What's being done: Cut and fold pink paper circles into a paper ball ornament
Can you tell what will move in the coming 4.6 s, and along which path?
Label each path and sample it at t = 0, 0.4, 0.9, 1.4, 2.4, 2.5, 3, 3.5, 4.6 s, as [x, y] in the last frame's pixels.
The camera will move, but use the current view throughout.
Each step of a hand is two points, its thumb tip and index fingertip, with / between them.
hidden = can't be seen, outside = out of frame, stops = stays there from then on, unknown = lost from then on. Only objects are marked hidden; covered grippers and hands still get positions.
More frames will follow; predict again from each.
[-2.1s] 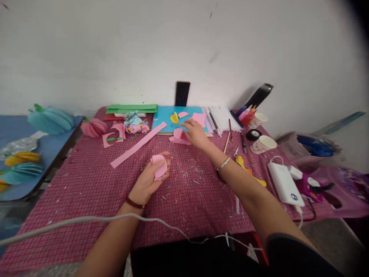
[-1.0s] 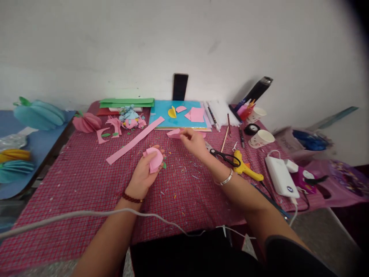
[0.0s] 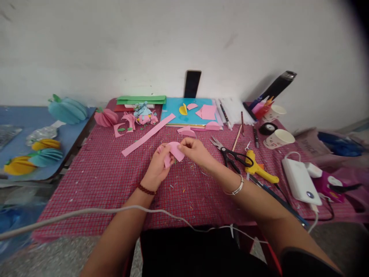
stack of folded pink paper circles: [168, 158] [171, 159] [170, 155] [168, 156] [168, 156] [167, 157] [163, 157] [172, 164] [179, 168]
folded pink paper circle: [212, 125] [207, 130] [201, 137] [168, 153] hidden hidden hidden hidden hidden
folded pink paper circle: [186, 132] [186, 132] [186, 132] [186, 132] [186, 132] [186, 132] [179, 134] [181, 151] [201, 153]
left hand: [171, 145]/[170, 147] [172, 150]/[174, 147] [163, 140]/[175, 143] [172, 149]/[172, 144] [170, 147]/[170, 145] [169, 149]/[168, 144] [168, 143]/[166, 145] [179, 151]/[175, 153] [177, 148]/[187, 158]
right hand: [177, 146]/[181, 151] [201, 130]/[198, 130] [198, 133]/[202, 137] [178, 146]/[175, 147] [177, 146]/[178, 153] [186, 138]/[183, 139] [179, 130]/[183, 136] [184, 154]/[187, 155] [204, 154]/[202, 155]

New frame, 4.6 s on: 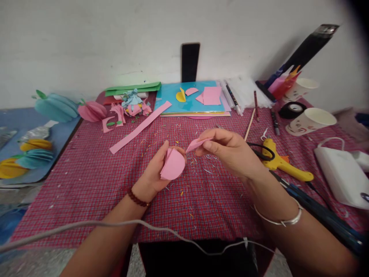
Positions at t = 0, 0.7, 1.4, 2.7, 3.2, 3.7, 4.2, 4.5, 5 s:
stack of folded pink paper circles: [172, 165] [180, 163] [189, 157] [189, 156] [194, 151] [194, 152] [192, 150] [201, 144] [193, 154]
left hand: [169, 140]/[183, 152] [193, 168]/[195, 147] [190, 164]/[190, 142] [186, 160]/[188, 154] [192, 154]/[189, 153] [190, 153]/[194, 153] [189, 153]/[188, 155] [191, 156]/[189, 146] [189, 161]/[190, 148]
right hand: [202, 145]/[199, 145] [184, 165]/[180, 154] [192, 159]/[193, 162] [193, 163]/[183, 147] [198, 150]/[193, 150] [196, 152]/[192, 151] [197, 148]/[198, 147] [200, 147]/[201, 146] [201, 160]/[191, 153]

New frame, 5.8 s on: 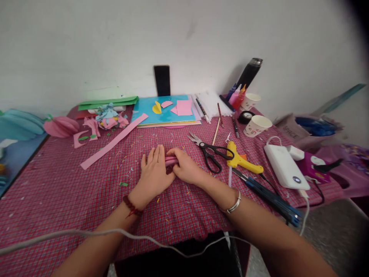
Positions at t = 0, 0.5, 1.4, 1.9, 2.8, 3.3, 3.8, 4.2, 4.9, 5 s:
stack of folded pink paper circles: [171, 161] [169, 161] [172, 159] [166, 162] [172, 154] [168, 174] [171, 176] [172, 178] [173, 174] [173, 175]
left hand: [171, 169]/[162, 148] [166, 164]/[168, 161] [166, 163]/[162, 164] [168, 165]/[167, 163] [170, 169]/[167, 165] [167, 174]/[159, 177] [168, 175]/[163, 178] [170, 175]/[163, 180] [168, 173]/[167, 177] [169, 175]/[168, 180]
right hand: [177, 166]/[166, 158] [175, 165]/[166, 158] [166, 164]/[168, 160] [168, 165]/[169, 168] [174, 156]/[173, 156] [172, 172]/[167, 173] [174, 173]/[169, 173] [173, 174]/[171, 176] [175, 172]/[171, 170] [175, 173]/[171, 171]

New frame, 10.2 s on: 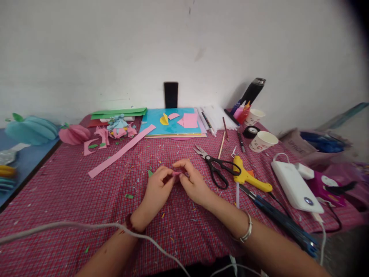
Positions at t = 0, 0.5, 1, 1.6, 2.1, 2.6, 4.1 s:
stack of folded pink paper circles: [176, 175] [175, 173] [175, 172] [175, 171] [169, 168] [167, 165] [170, 168]
left hand: [174, 175]/[177, 179] [173, 177]/[177, 179] [173, 178]/[177, 179] [171, 175]/[171, 177] [166, 172]/[166, 173] [163, 171]/[163, 177] [167, 174]/[167, 179]
right hand: [182, 176]/[174, 169] [178, 173]/[172, 175] [178, 173]/[174, 170] [177, 173]/[179, 174] [182, 175]/[180, 156] [182, 181]/[173, 161] [178, 177]/[173, 180]

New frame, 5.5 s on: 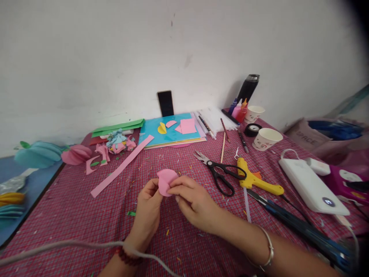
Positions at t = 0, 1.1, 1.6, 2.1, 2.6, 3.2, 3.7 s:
stack of folded pink paper circles: [167, 182] [171, 185] [171, 183] [174, 184] [174, 189] [172, 186] [170, 184]
left hand: [168, 185]/[166, 184] [171, 188]/[170, 189] [170, 188]/[170, 191] [172, 190]/[170, 195] stops
right hand: [179, 199]/[165, 196] [180, 193]/[166, 191] [179, 191]/[167, 189] [177, 190]/[177, 192] [180, 186]/[181, 191] [177, 192]/[172, 193] [178, 196]/[173, 193]

